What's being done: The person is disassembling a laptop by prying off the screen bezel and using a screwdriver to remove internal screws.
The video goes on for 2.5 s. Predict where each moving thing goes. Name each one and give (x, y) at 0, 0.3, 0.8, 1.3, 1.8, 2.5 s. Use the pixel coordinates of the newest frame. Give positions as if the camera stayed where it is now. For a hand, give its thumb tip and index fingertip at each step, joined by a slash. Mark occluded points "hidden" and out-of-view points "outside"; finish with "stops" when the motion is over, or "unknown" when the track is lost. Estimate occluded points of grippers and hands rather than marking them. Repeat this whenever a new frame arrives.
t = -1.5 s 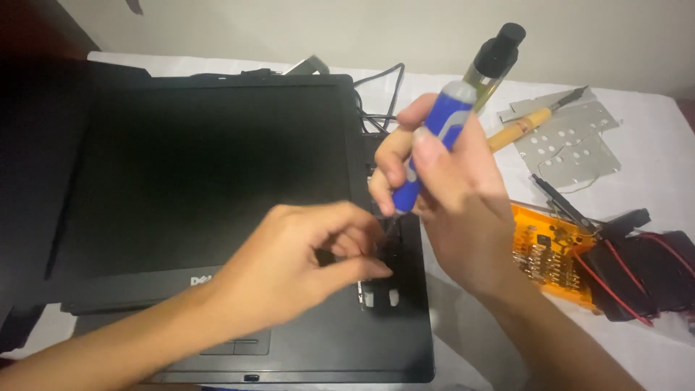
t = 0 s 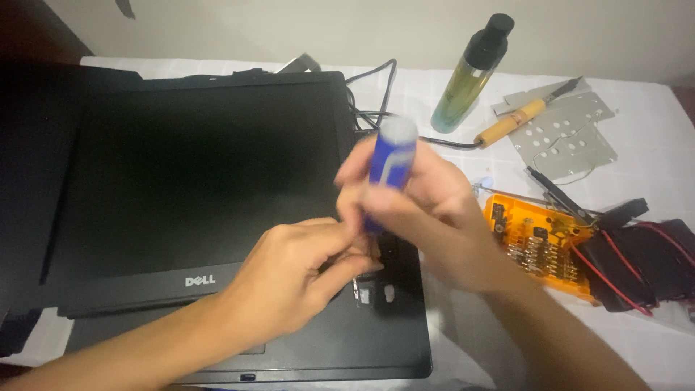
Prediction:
blue and grey screwdriver: (388, 176) (394, 221) (405, 223) (396, 205) (379, 245) hidden
left hand: (370, 260)/(363, 266) (365, 273)/(369, 274) (368, 267)/(384, 269) (386, 275)/(382, 255) (367, 268)/(370, 282) (406, 303)/(410, 249)
right hand: (362, 192)/(346, 179) (390, 259)/(355, 212) (424, 250)/(344, 209) (360, 264)/(408, 209) (375, 284)/(370, 204) (356, 252)/(371, 227)

